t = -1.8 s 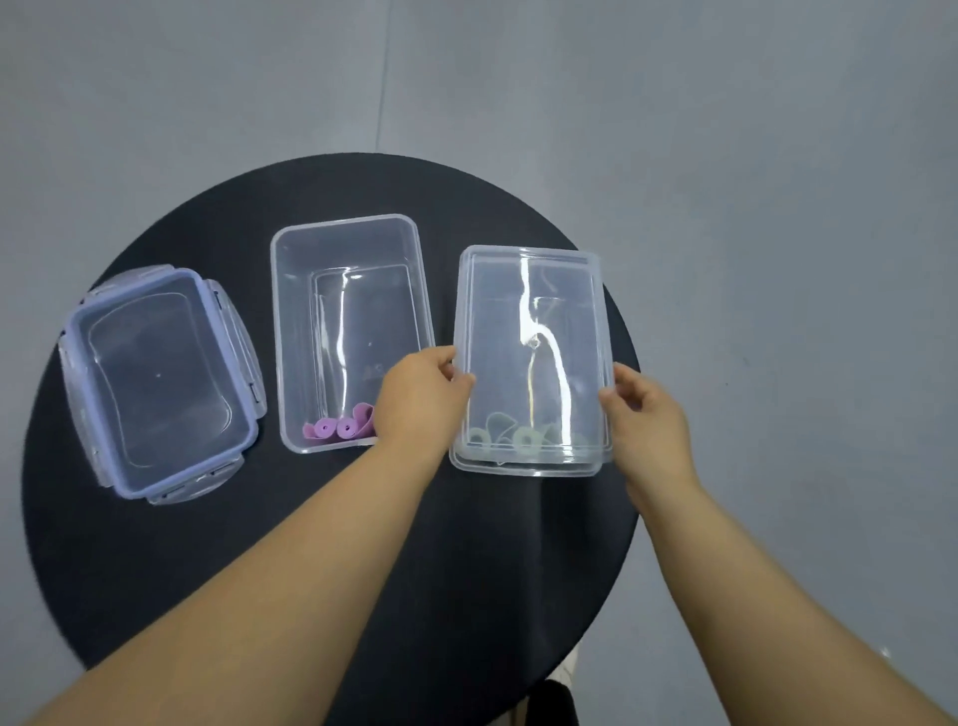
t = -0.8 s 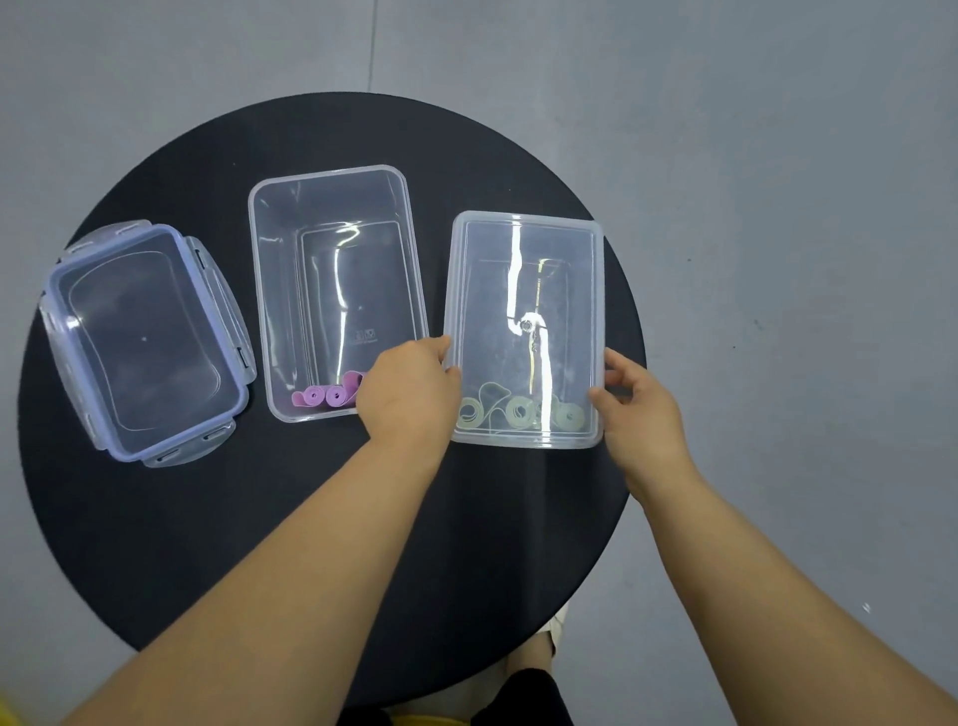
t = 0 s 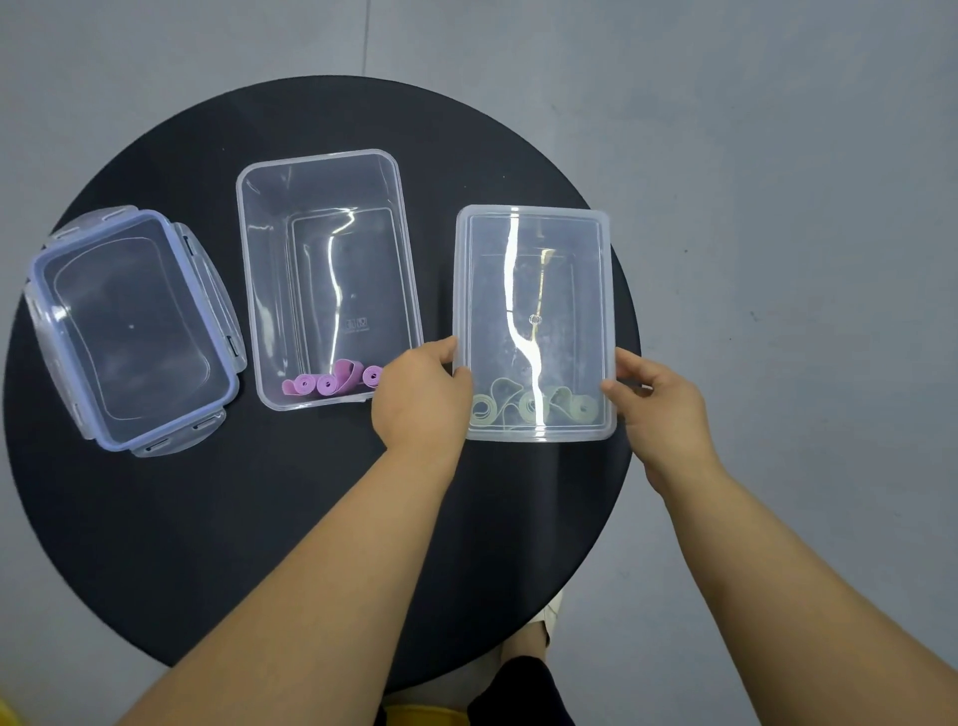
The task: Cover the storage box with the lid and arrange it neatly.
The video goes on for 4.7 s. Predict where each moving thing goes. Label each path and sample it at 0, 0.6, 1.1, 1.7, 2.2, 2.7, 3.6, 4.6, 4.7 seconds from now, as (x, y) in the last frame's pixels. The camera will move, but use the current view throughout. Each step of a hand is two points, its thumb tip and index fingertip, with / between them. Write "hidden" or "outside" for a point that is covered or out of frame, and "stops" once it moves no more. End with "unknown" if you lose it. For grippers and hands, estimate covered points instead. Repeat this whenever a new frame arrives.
left hand: (446, 365)/(460, 366) (471, 381)/(470, 395) (468, 388)/(470, 397) (471, 391)/(458, 376) (460, 382)/(450, 369) (465, 388)/(456, 377) (474, 221)/(483, 243) (460, 299)/(455, 299) (460, 302)/(457, 301)
right hand: (609, 376)/(609, 343) (606, 381)/(606, 383) (607, 397)/(613, 385) (606, 403)/(613, 384) (601, 390)/(612, 386) (601, 393)/(610, 389) (607, 215)/(590, 239) (618, 307)/(615, 335) (617, 307)/(615, 335)

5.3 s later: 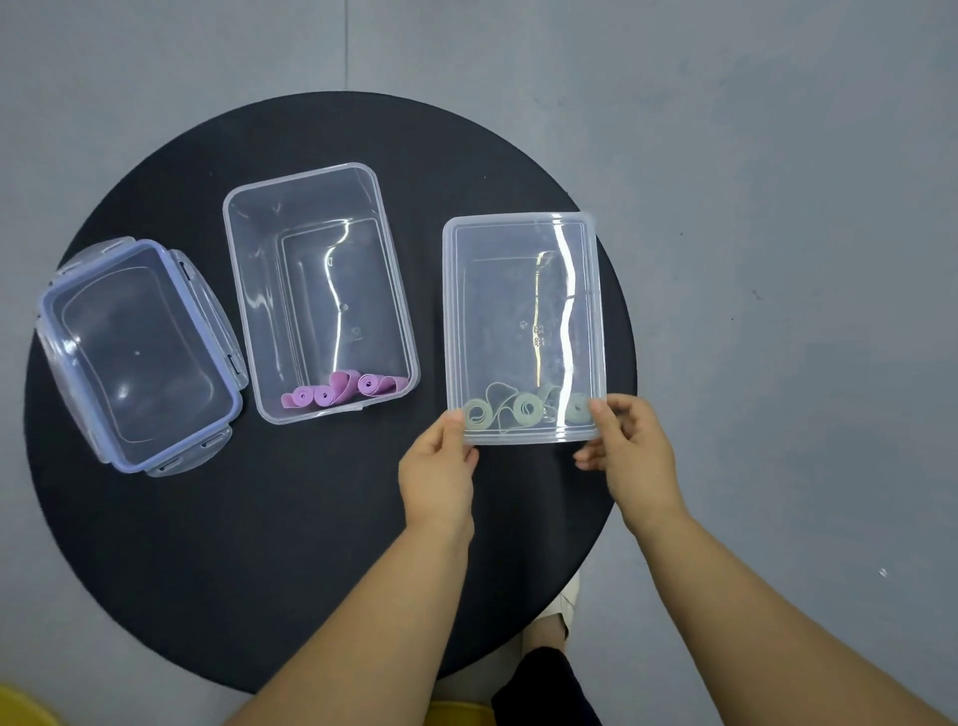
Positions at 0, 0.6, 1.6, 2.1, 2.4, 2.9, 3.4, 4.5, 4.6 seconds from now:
clear plastic lid: (524, 326) (516, 296) (542, 281) stops
clear box with green rolls: (521, 338) (514, 309) (547, 293) stops
blue-rimmed lid with clips: (139, 355) (139, 355) (126, 356) (62, 373) (179, 320) (309, 283) (300, 300) (295, 307) (294, 307)
clear box with purple rolls: (320, 293) (320, 293) (320, 293) (320, 293) (320, 293) (320, 293) (320, 293) (293, 316) (292, 316)
left hand: (456, 416)/(467, 408) (457, 392)/(465, 384) (82, 442)/(79, 441) (44, 458)/(43, 471) (113, 402)/(109, 383) (243, 350)/(233, 343) (229, 363)/(224, 354) (217, 374)/(201, 345) (218, 373)/(196, 344)
right hand: (595, 401)/(592, 405) (593, 370)/(586, 363) (191, 384)/(236, 351) (123, 401)/(124, 385) (237, 341)/(235, 341) (392, 309)/(408, 315) (375, 325)/(383, 310) (366, 325)/(401, 290) (365, 326)/(396, 296)

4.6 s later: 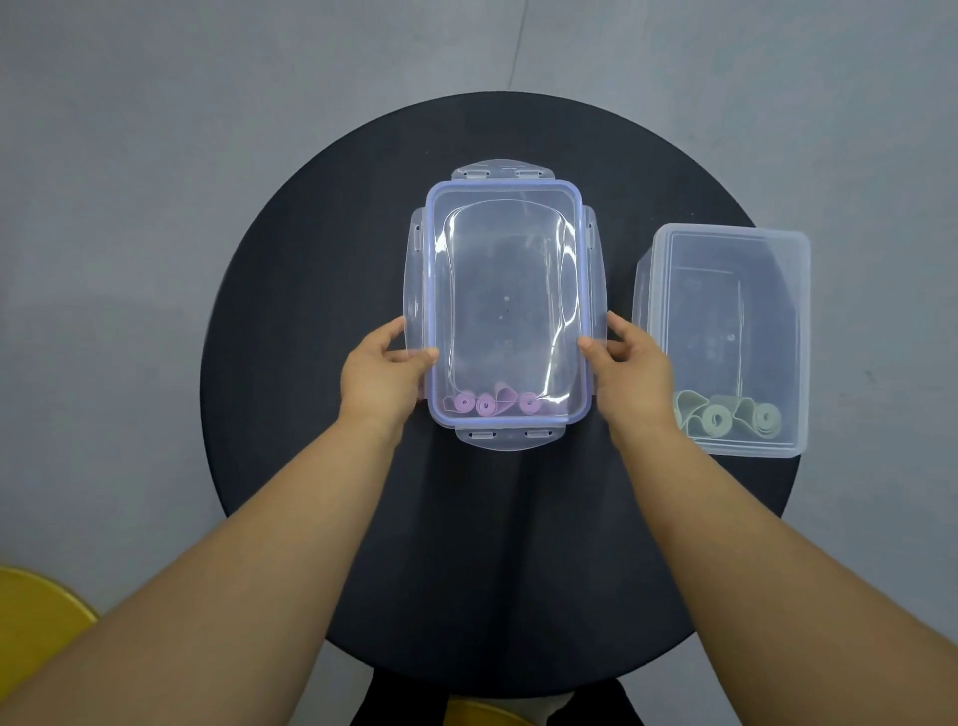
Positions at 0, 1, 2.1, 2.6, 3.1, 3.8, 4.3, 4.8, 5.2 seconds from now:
left hand: (431, 352)/(405, 317) (449, 334)/(430, 317) (441, 256)/(430, 238) (438, 255)/(434, 236) (433, 273)/(405, 243) (485, 428)/(478, 361) (488, 426)/(477, 370) (494, 329)/(464, 249) (494, 327)/(462, 250)
right hand: (580, 339)/(604, 313) (562, 316)/(580, 313) (571, 297)/(569, 285) (565, 254)/(574, 237) (551, 294)/(571, 245) (534, 438)/(536, 351) (519, 420)/(529, 356) (513, 265)/(527, 201) (479, 212)/(498, 165)

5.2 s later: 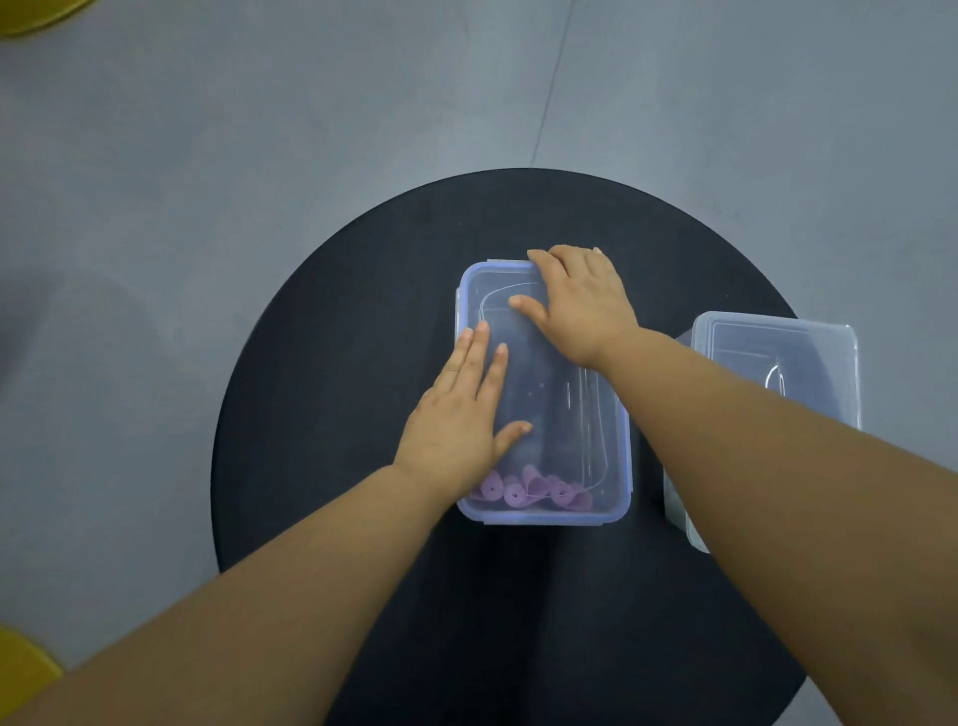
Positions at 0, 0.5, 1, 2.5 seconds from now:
clear plastic lid: (781, 370) (781, 370) (781, 370) (779, 429)
clear box with green rolls: (768, 377) (768, 377) (768, 377) (780, 445)
blue-rimmed lid with clips: (542, 389) (542, 390) (542, 389) (537, 342)
clear box with purple rolls: (540, 398) (540, 398) (542, 400) (538, 353)
left hand: (528, 413)/(497, 331) (528, 411)/(496, 332) (476, 442)/(448, 406) (697, 514)/(675, 501)
right hand: (515, 291)/(535, 244) (513, 289)/(535, 247) (603, 458)/(616, 435) (810, 508)/(796, 490)

